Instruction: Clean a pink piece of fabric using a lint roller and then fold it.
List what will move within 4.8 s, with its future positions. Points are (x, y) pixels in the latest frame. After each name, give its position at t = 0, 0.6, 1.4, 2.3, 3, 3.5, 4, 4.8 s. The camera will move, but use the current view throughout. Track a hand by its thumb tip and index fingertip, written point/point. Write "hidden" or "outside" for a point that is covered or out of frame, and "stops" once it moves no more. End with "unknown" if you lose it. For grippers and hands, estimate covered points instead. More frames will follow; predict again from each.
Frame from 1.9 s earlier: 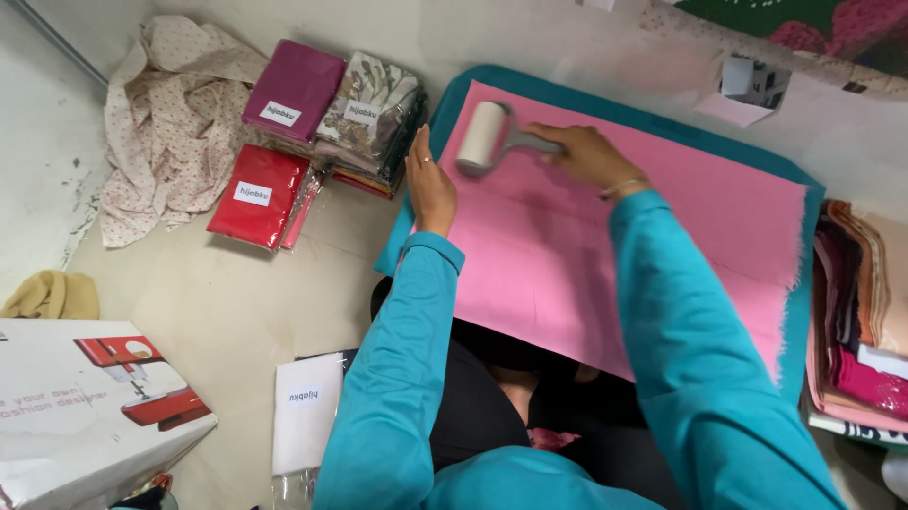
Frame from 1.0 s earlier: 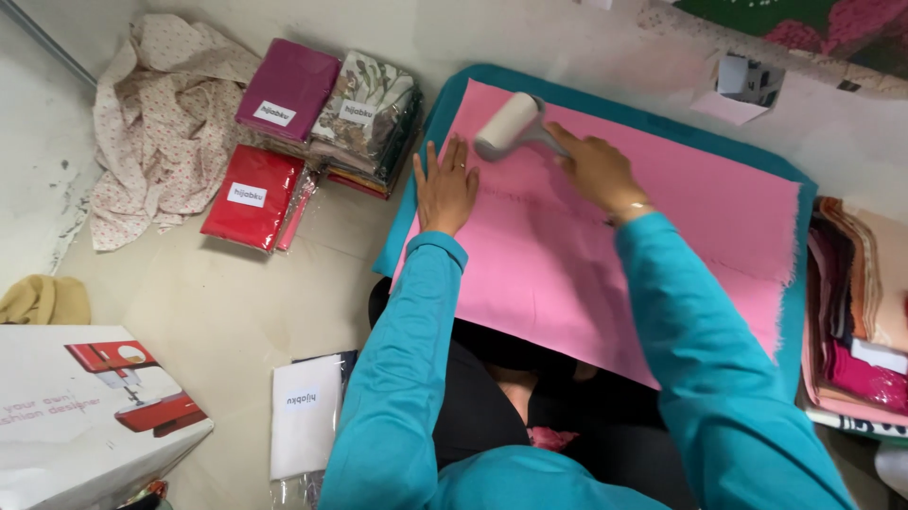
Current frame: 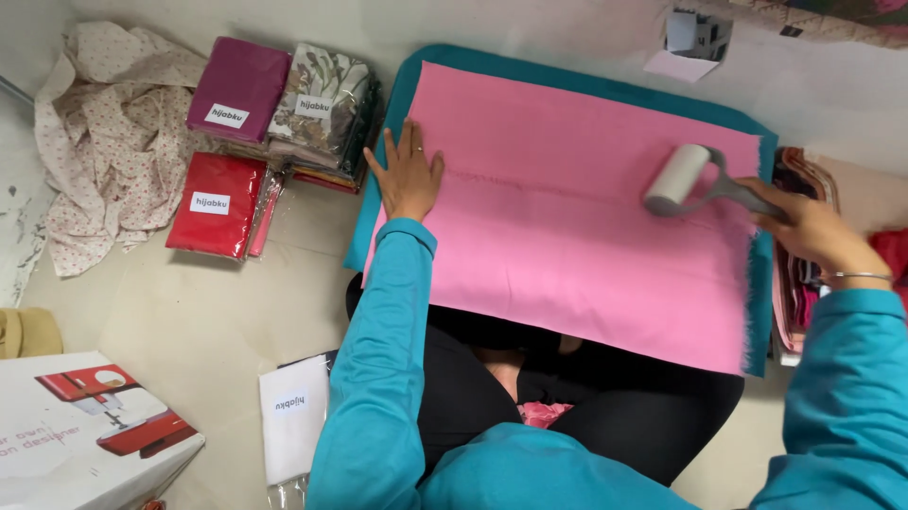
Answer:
gray and white lint roller: (702, 184) (566, 111) (778, 209) (532, 232) (427, 253) (603, 281) (664, 283) (852, 311)
left hand: (438, 153)/(414, 124) (446, 156)/(413, 125) (435, 169)/(406, 134) (368, 266)/(361, 261) (358, 262)/(343, 253) (522, 239)/(503, 196) (520, 244)/(504, 199) (518, 248)/(506, 204)
right hand: (754, 218)/(737, 176) (614, 131)/(590, 97) (811, 254)/(812, 217) (591, 261)/(559, 223) (484, 262)/(451, 239) (659, 317)/(634, 277) (718, 323)/(695, 279) (898, 371)/outside

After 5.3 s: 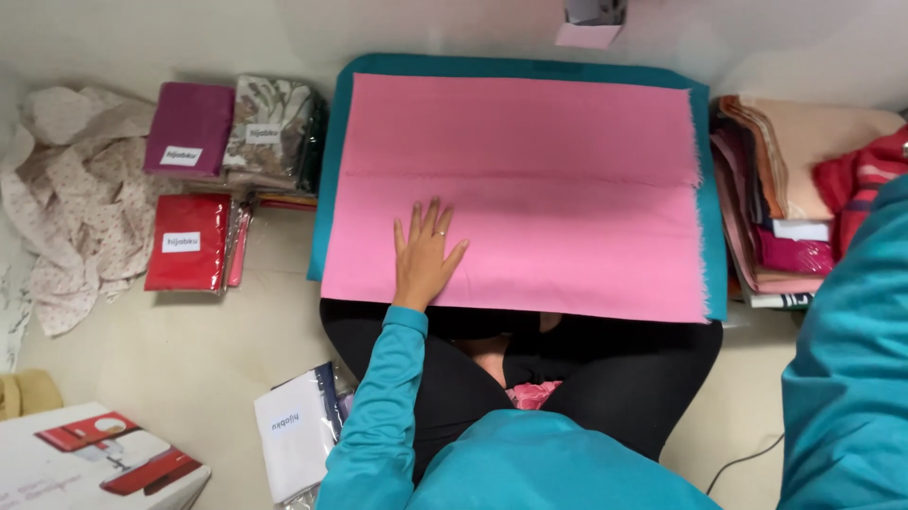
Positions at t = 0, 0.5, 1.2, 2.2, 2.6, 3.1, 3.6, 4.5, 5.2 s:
pink fabric: (519, 194) (519, 194) (520, 194) (525, 139) (524, 141) (553, 158) (533, 200) (531, 231) (529, 233)
left hand: (465, 243)/(450, 209) (370, 308)/(357, 259) (333, 262)/(336, 258) (352, 77)/(346, 93) (367, 79)/(367, 93) (300, 110)/(300, 119) (356, 138)/(356, 143) (410, 244)/(413, 238) (381, 237)/(388, 239)

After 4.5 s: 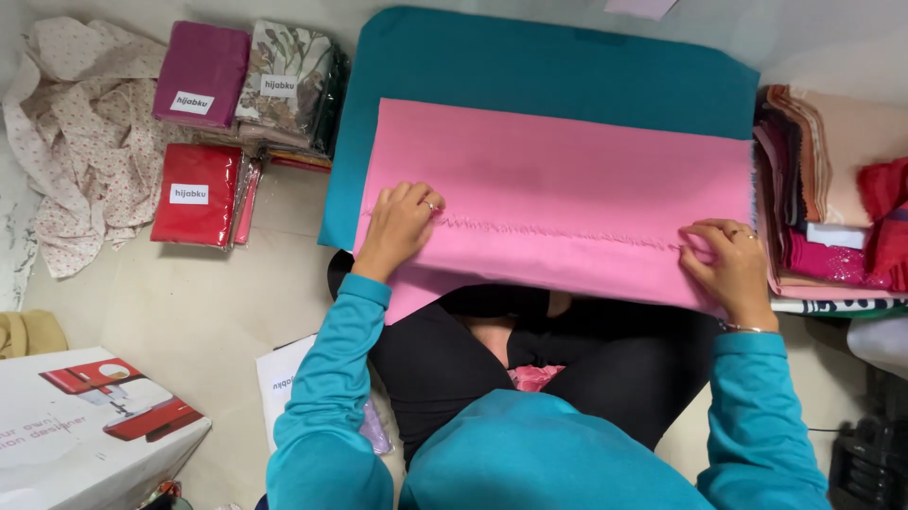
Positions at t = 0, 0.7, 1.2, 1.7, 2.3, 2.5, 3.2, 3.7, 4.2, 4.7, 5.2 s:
pink fabric: (559, 210) (557, 211) (553, 208) (553, 208) (553, 208) (559, 206) (561, 237) (569, 180) (563, 176) stops
left hand: (432, 214)/(437, 207) (403, 203)/(410, 207) (463, 140)/(470, 129) (423, 130)/(403, 100) (377, 283)/(352, 276) (391, 297)/(378, 303) (344, 315)/(365, 265) (389, 109)/(387, 118) (380, 106)/(379, 109) (382, 145)/(359, 133) (378, 158)/(371, 141)
right hand: (689, 248)/(687, 228) (748, 260)/(727, 230) (549, 156)/(545, 122) (644, 163)/(668, 131) (715, 318)/(718, 304) (678, 321)/(692, 327) (790, 348)/(786, 316) (759, 147)/(773, 169) (753, 143)/(751, 155) (624, 156)/(627, 140) (564, 169)/(572, 131)

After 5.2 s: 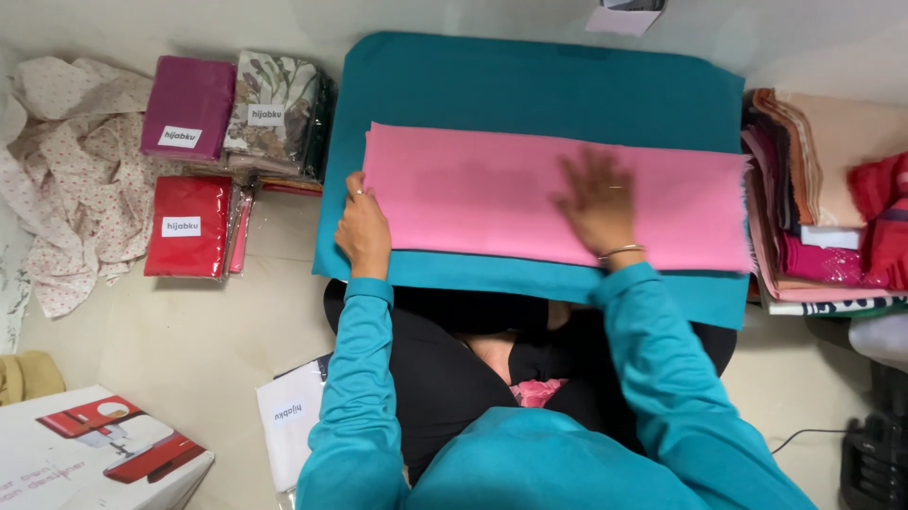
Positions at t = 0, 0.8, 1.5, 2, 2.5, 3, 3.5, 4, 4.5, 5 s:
gray and white lint roller: hidden hidden hidden outside (808, 141) (700, 174) (714, 254) (677, 227) (628, 188) (683, 216)
left hand: (370, 193)/(362, 177) (433, 188)/(402, 162) (374, 199)/(360, 210) (435, 188)/(413, 157) (441, 190)/(404, 155) (430, 193)/(401, 162) (429, 192)/(399, 161) (423, 199)/(395, 166) stops
right hand: (555, 194)/(561, 157) (625, 227)/(642, 188) (646, 223)/(664, 190) outside unknown

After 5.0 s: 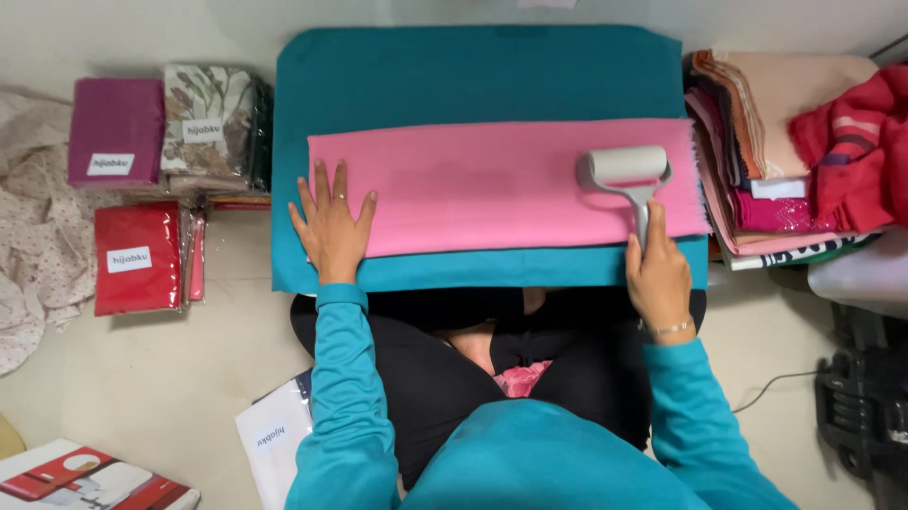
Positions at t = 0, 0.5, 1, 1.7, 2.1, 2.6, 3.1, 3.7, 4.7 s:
gray and white lint roller: (633, 180) (639, 208) (659, 152) (593, 137) (642, 195) (525, 164) (394, 143) (551, 186) (508, 212)
left hand: (375, 194)/(342, 165) (376, 194)/(342, 165) (374, 195)/(341, 167) (365, 201)/(338, 170) (365, 202)/(338, 171) (347, 197)/(334, 169) (332, 199)/(328, 171) (333, 200)/(328, 173) (317, 207)/(318, 180)
right hand: (631, 239)/(649, 200) (636, 268)/(654, 229) (655, 210)/(674, 172) (628, 181)/(625, 146) (679, 239)/(675, 201) (576, 188)/(558, 157) (443, 162)/(415, 133) (605, 207)/(576, 174) (558, 240)/(538, 206)

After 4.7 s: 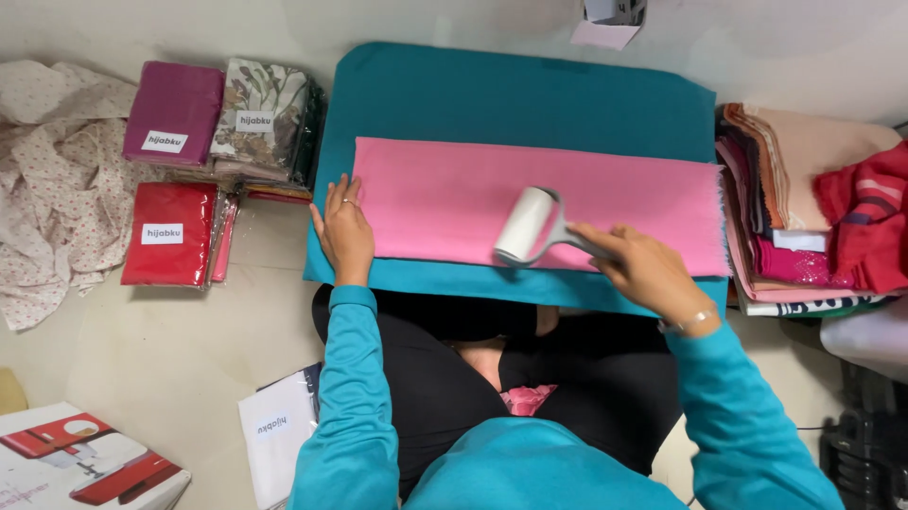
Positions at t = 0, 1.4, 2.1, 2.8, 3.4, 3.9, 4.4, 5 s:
gray and white lint roller: (542, 229) (579, 213) (587, 190) (630, 231) (454, 219) (701, 198) (723, 288) (710, 221)
left hand: (354, 205)/(359, 180) (492, 167)/(489, 154) (490, 150)/(484, 147) (409, 173)/(397, 141) (414, 200)/(400, 169) (435, 214)/(401, 171) stops
right hand: (588, 262)/(571, 228) (610, 261)/(606, 225) (611, 239)/(611, 203) (662, 281)/(658, 243) (505, 251)/(483, 222) (710, 253)/(719, 215) (735, 339)/(750, 300) (716, 272)/(732, 236)

